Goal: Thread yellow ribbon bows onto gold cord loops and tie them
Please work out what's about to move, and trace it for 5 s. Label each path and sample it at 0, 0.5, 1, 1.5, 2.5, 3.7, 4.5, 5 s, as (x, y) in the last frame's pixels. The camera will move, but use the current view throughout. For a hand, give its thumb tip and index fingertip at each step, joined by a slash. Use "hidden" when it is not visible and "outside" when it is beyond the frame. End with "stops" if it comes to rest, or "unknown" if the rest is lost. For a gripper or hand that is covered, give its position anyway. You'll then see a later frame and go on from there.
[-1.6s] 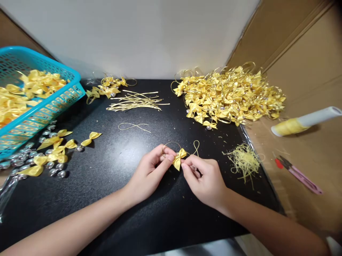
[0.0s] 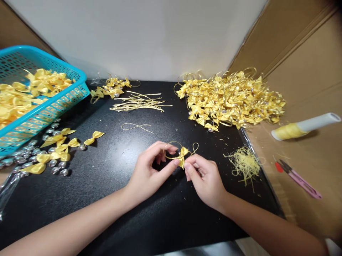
yellow ribbon bow with gold cord loop: (182, 157) (183, 157) (182, 157) (182, 157) (183, 155) (176, 151) (173, 149) (177, 147)
thin yellow thread with needle: (195, 148) (195, 148) (195, 148) (195, 148) (195, 148) (218, 147) (231, 146) (219, 144)
left hand: (178, 161)/(176, 155) (173, 159)/(176, 157) (174, 159)/(175, 159) (175, 156)/(174, 160) (181, 161)/(182, 164) (175, 153)/(171, 159) (173, 151)/(169, 156) (168, 138)/(159, 124)
right hand: (185, 164)/(186, 173) (185, 165)/(186, 174) (185, 163)/(186, 174) (184, 164)/(186, 175) (186, 164)/(186, 171) (256, 141)/(251, 148) unknown

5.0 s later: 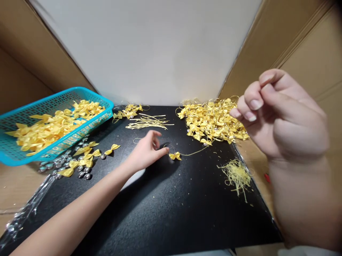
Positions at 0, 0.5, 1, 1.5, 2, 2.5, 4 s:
thin yellow thread with needle: (202, 149) (179, 123) (186, 139) (186, 142) (186, 144) (185, 147) (195, 152)
left hand: (170, 149)/(164, 138) (160, 110)/(162, 122) (192, 148)/(194, 156) (181, 134)/(181, 145) (181, 142)/(180, 153) (181, 141)/(184, 148) (176, 143)/(173, 146)
right hand: (260, 87)/(254, 86) (191, 121)/(193, 123) (185, 132)/(186, 133) (185, 137)/(182, 140) (181, 143)/(179, 147) (187, 149)/(189, 151) (213, 163)/(212, 160)

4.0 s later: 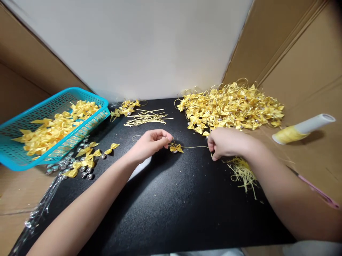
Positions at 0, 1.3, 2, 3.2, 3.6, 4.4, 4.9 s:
thin yellow thread with needle: (196, 147) (182, 142) (180, 142) (180, 139) (189, 135) (193, 130) (193, 131)
left hand: (174, 139)/(172, 142) (165, 146)/(163, 143) (167, 143)/(167, 144) (175, 143)/(175, 145) (174, 144)/(175, 144) (173, 144)/(174, 140) (171, 143)/(172, 139)
right hand: (217, 159)/(215, 155) (191, 142)/(192, 146) (187, 142)/(189, 146) (186, 139)/(189, 143) (190, 133)/(193, 138) (196, 127)/(198, 130) (195, 127)/(197, 131)

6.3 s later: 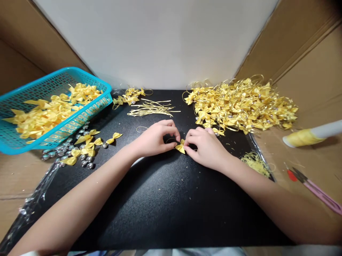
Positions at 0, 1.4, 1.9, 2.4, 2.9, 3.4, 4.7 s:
yellow ribbon bow with gold cord loop: (181, 146) (178, 148) (179, 150) (178, 148) (179, 150) (181, 150) (190, 155)
left hand: (176, 144)/(178, 142) (178, 143)/(177, 146) (180, 147)/(180, 145) (177, 145)/(178, 146) (179, 146)/(178, 149) (177, 146)/(178, 149) (190, 151)/(185, 155)
right hand: (186, 146)/(186, 150) (180, 149)/(181, 152) (182, 147)/(182, 151) (183, 143)/(184, 147) (183, 143)/(184, 148) (185, 141)/(186, 146) (248, 126)/(247, 127)

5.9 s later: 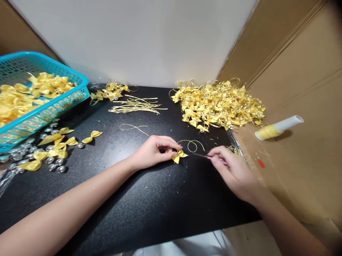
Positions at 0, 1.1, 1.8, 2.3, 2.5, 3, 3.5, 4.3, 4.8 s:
yellow ribbon bow with gold cord loop: (179, 156) (179, 156) (177, 158) (174, 159) (176, 161) (174, 163) (176, 160) (177, 164) (176, 166)
pink thread snips: (209, 157) (194, 152) (268, 158) (281, 172) stops
left hand: (178, 154)/(183, 152) (175, 155)/(183, 151) (174, 147)/(183, 142) (167, 152)/(166, 151) (171, 157)/(171, 159) (176, 161)/(170, 169) (174, 163)/(169, 171) (175, 165)/(168, 174) (176, 167)/(168, 176)
right hand: (212, 157)/(209, 160) (191, 152)/(192, 155) (259, 161)/(257, 158) (246, 159)/(249, 149) (179, 165)/(178, 161) (182, 155)/(176, 156) (179, 161)/(179, 163) (183, 160)/(184, 167) (180, 164)/(183, 169)

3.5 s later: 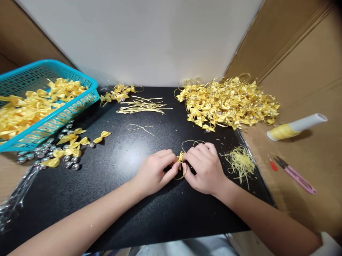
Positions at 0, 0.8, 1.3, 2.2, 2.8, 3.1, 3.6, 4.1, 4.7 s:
yellow ribbon bow with gold cord loop: (181, 161) (182, 164) (181, 167) (182, 166) (181, 168) (179, 166) (178, 165) (178, 165) (175, 169)
left hand: (179, 163)/(174, 171) (180, 166)/(172, 174) (180, 168)/(172, 176) (183, 167)/(175, 177) (181, 166)/(176, 175) (183, 166)/(173, 175) (175, 170)/(174, 174) (176, 169)/(172, 174) (177, 169)/(168, 177)
right hand: (184, 162)/(184, 164) (187, 161)/(189, 168) (184, 164)/(187, 170) (185, 161)/(189, 172) (184, 165)/(186, 174) (182, 164)/(186, 174) (190, 168)/(190, 175) (183, 166)/(180, 171) (180, 165)/(182, 173)

